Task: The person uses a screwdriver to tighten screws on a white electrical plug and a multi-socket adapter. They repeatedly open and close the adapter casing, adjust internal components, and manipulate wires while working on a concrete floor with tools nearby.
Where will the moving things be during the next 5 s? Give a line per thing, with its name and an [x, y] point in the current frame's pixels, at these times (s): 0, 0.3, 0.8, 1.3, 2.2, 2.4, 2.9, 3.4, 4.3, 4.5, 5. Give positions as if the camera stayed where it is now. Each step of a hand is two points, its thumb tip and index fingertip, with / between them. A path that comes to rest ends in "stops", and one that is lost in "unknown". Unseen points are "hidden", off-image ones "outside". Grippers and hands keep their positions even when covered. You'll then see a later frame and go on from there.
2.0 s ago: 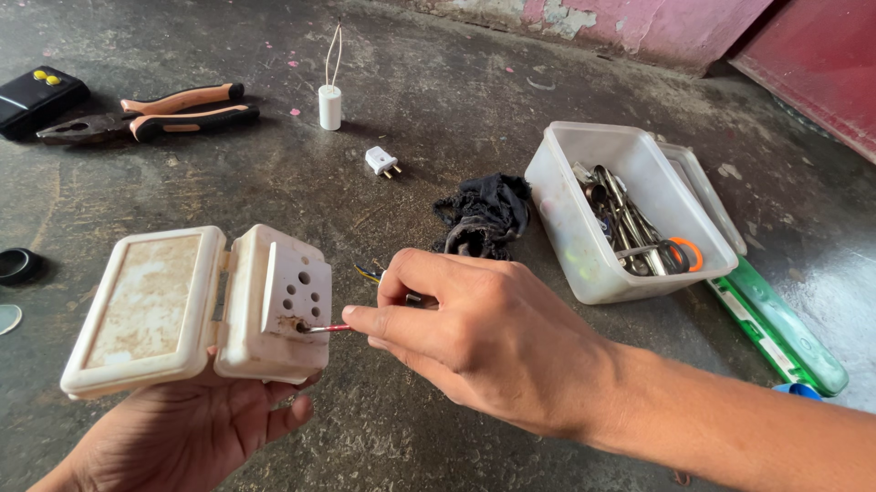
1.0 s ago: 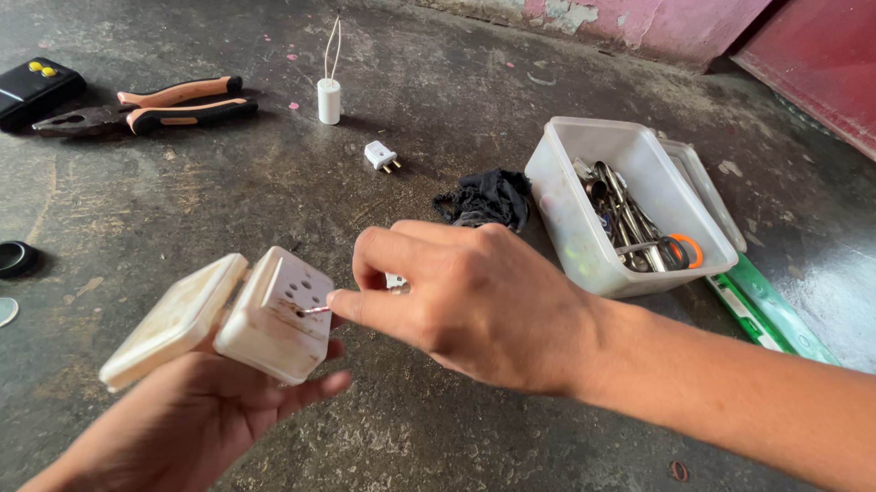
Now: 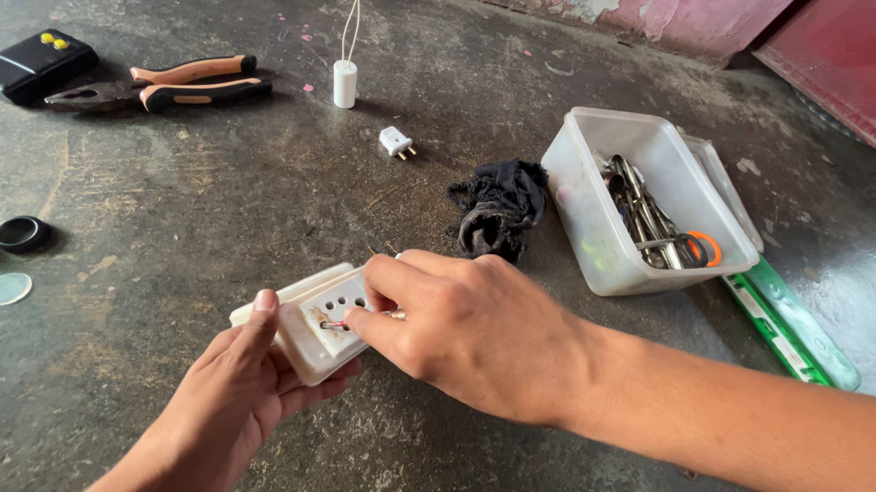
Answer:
cream hinged plastic socket box: [315, 320] [308, 319] [290, 324] [287, 320] [290, 308] [287, 320] [291, 306] [304, 304] [291, 322] [277, 274] [308, 247]
red and amber tester screwdriver: [367, 320] [356, 329] [317, 332] hidden hidden hidden hidden hidden [316, 324] [310, 290] [350, 264]
left hand: [262, 296]/[326, 308] [338, 368]/[311, 311] [306, 378]/[259, 280] [310, 375]/[279, 304] [326, 375]/[294, 302] [326, 375]/[288, 299] [320, 376]/[290, 300] [312, 375]/[287, 295] [272, 386]/[259, 279] [258, 336]/[223, 230] [274, 316]/[283, 203]
right hand: [390, 335]/[369, 310] [381, 342]/[382, 332] [350, 340]/[349, 329] [343, 342]/[361, 325] [316, 352]/[321, 343] [329, 325]/[332, 321] [324, 348]/[331, 334] [342, 357]/[342, 336] [376, 339]/[318, 302] [366, 346]/[301, 276] [353, 274]/[344, 297]

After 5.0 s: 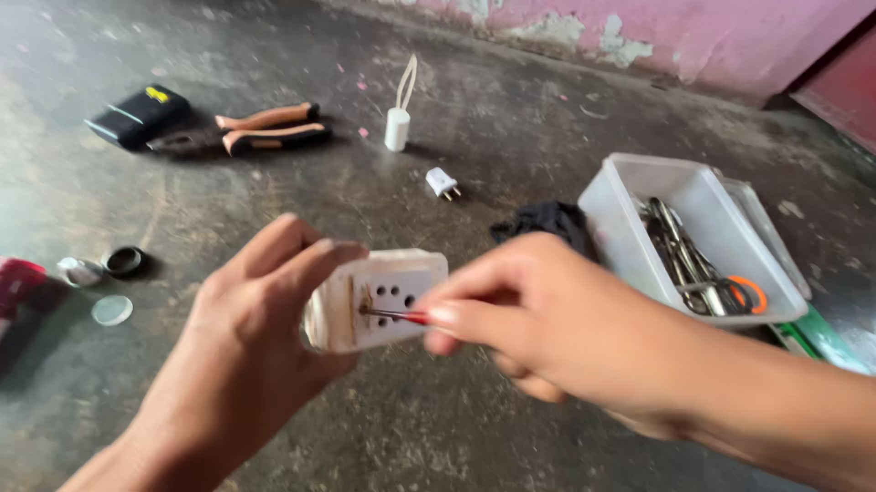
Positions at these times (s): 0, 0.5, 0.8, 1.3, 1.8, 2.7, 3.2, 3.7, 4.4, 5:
cream hinged plastic socket box: [375, 298] [388, 307] [385, 308] [384, 308] [386, 308] [346, 301] [348, 310] [350, 312] [354, 305] [365, 309]
red and amber tester screwdriver: [419, 317] [411, 326] [408, 321] [417, 322] [431, 326] [433, 309] [402, 323] [386, 318] [453, 311] [404, 313]
left hand: [342, 361]/[356, 259] [373, 364]/[368, 254] [372, 360]/[366, 257] [374, 357]/[368, 255] [372, 364]/[367, 258] [340, 358]/[339, 253] [322, 366]/[331, 254] [346, 361]/[347, 258] [344, 357]/[338, 245] [369, 372]/[355, 257]
right hand: [423, 327]/[411, 347] [444, 367]/[429, 329] [443, 363]/[428, 321] [449, 365]/[433, 324] [481, 378]/[431, 313] [412, 314]/[404, 302] [413, 314]/[414, 324] [419, 333]/[429, 315] [452, 320]/[443, 317] [427, 348]/[420, 313]

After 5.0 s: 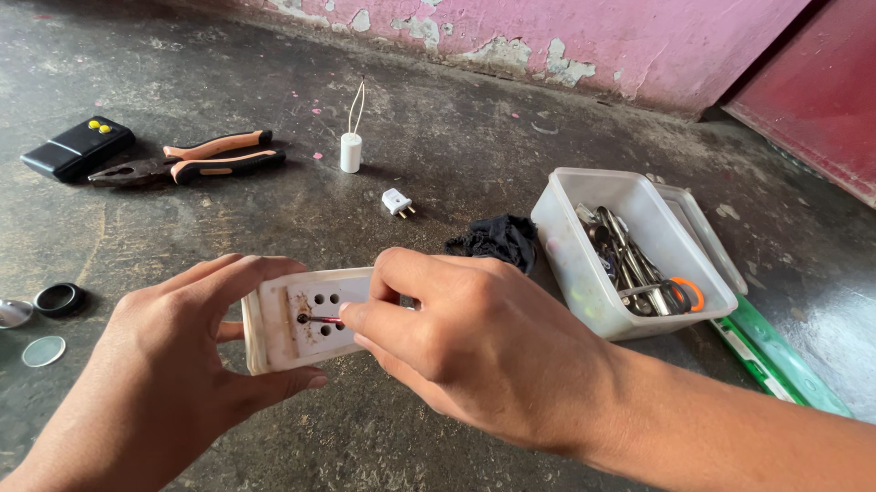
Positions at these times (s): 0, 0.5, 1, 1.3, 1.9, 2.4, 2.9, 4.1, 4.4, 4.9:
cream hinged plastic socket box: [311, 318] [298, 333] [290, 327] [281, 319] [276, 279] [271, 306] [267, 311] [304, 262] [330, 242] [282, 256]
red and amber tester screwdriver: [339, 320] [316, 334] [318, 326] [318, 322] [319, 291] [340, 313] [300, 321] [351, 283] [309, 334] [425, 396]
left hand: [316, 382]/[300, 268] [311, 386]/[303, 276] [298, 385]/[295, 275] [274, 383]/[271, 271] [269, 340]/[256, 230] [258, 373]/[261, 267] [264, 372]/[266, 269] [253, 267]/[290, 298] [254, 263]/[327, 278] [200, 246]/[301, 272]
right hand: [363, 354]/[356, 320] [385, 360]/[391, 342] [384, 356]/[413, 353] [321, 312]/[321, 310] [334, 305]/[333, 298] [334, 319]/[342, 315] [335, 346]/[336, 339] [369, 298]/[368, 309] [316, 341]/[263, 286] [426, 375]/[395, 342]

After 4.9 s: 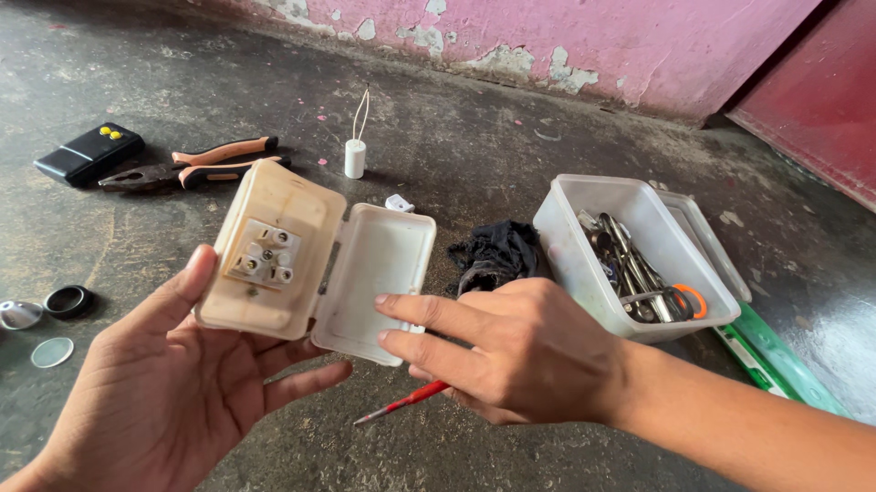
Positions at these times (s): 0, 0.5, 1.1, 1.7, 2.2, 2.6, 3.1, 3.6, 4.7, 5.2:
cream hinged plastic socket box: [285, 257] [277, 274] [316, 269] [331, 255] [343, 261] [337, 278] [347, 290] [368, 295] [365, 340] [388, 353]
red and amber tester screwdriver: [422, 394] [429, 380] [436, 402] [445, 431] stops
left hand: [205, 247]/[303, 273] [220, 271]/[296, 280] [267, 282]/[340, 270] [286, 279]/[368, 275] [300, 288]/[371, 286] [284, 279]/[335, 272] [281, 292]/[333, 292] [293, 305]/[347, 304] [286, 265]/[327, 308] [312, 302]/[340, 325]
right hand: [424, 374]/[393, 341] [442, 397]/[447, 375] [325, 312]/[345, 304] [320, 324]/[332, 299] [341, 333]/[353, 315] [350, 358]/[366, 333] [351, 376]/[388, 354] [366, 368]/[380, 330] [414, 353]/[393, 300] [453, 377]/[419, 321]

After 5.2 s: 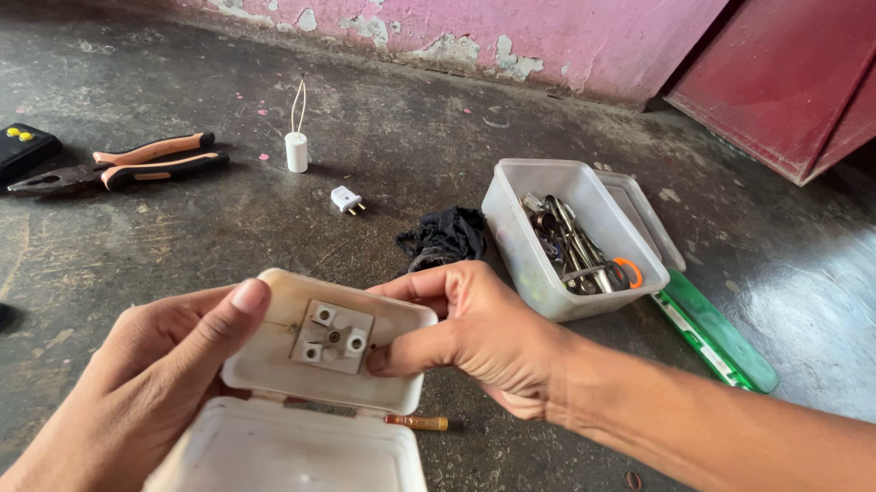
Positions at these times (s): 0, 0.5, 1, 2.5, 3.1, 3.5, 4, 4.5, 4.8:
cream hinged plastic socket box: [326, 350] [348, 363] [373, 379] [345, 300] [371, 271] [365, 271] [393, 235] [353, 238] [339, 258]
left hand: [243, 304]/[281, 326] [323, 413]/[317, 330] [320, 422]/[337, 341] [320, 357]/[298, 321] [361, 331]/[333, 294] [362, 341]/[328, 296] [401, 309]/[358, 259] [370, 314]/[329, 261] [352, 333]/[318, 260]
right hand: [385, 368]/[354, 316] [387, 361]/[359, 312] [407, 387]/[365, 344] [356, 377]/[386, 366] [370, 346]/[394, 336] [385, 325]/[401, 307] [405, 296]/[425, 281] [379, 309]/[401, 267] [377, 323]/[404, 277]

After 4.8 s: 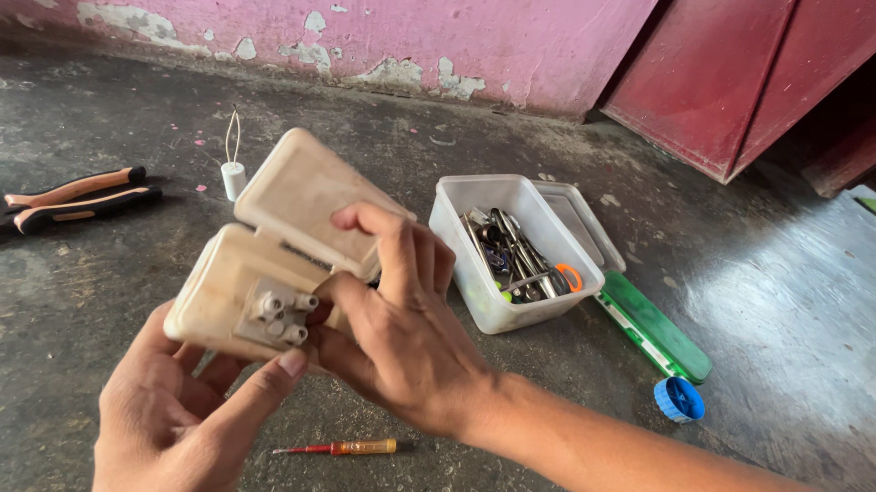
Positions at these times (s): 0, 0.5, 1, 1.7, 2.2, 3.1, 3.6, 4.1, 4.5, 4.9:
cream hinged plastic socket box: [260, 290] [258, 296] [251, 304] [263, 301] [261, 304] [262, 306] [265, 312] [267, 305] [268, 298] [263, 296]
left hand: [280, 364]/[244, 292] [279, 372]/[238, 254] [262, 380]/[233, 284] [280, 373]/[249, 286] [270, 368]/[246, 291] [274, 373]/[243, 290] [273, 375]/[243, 293] [275, 367]/[247, 286] stops
right hand: [300, 354]/[328, 304] [309, 357]/[337, 325] [311, 358]/[333, 326] [320, 362]/[332, 334] [315, 365]/[334, 341] [314, 367]/[327, 342] [317, 368]/[335, 344] [319, 360]/[329, 335] [317, 354]/[336, 329] [316, 359]/[332, 328]

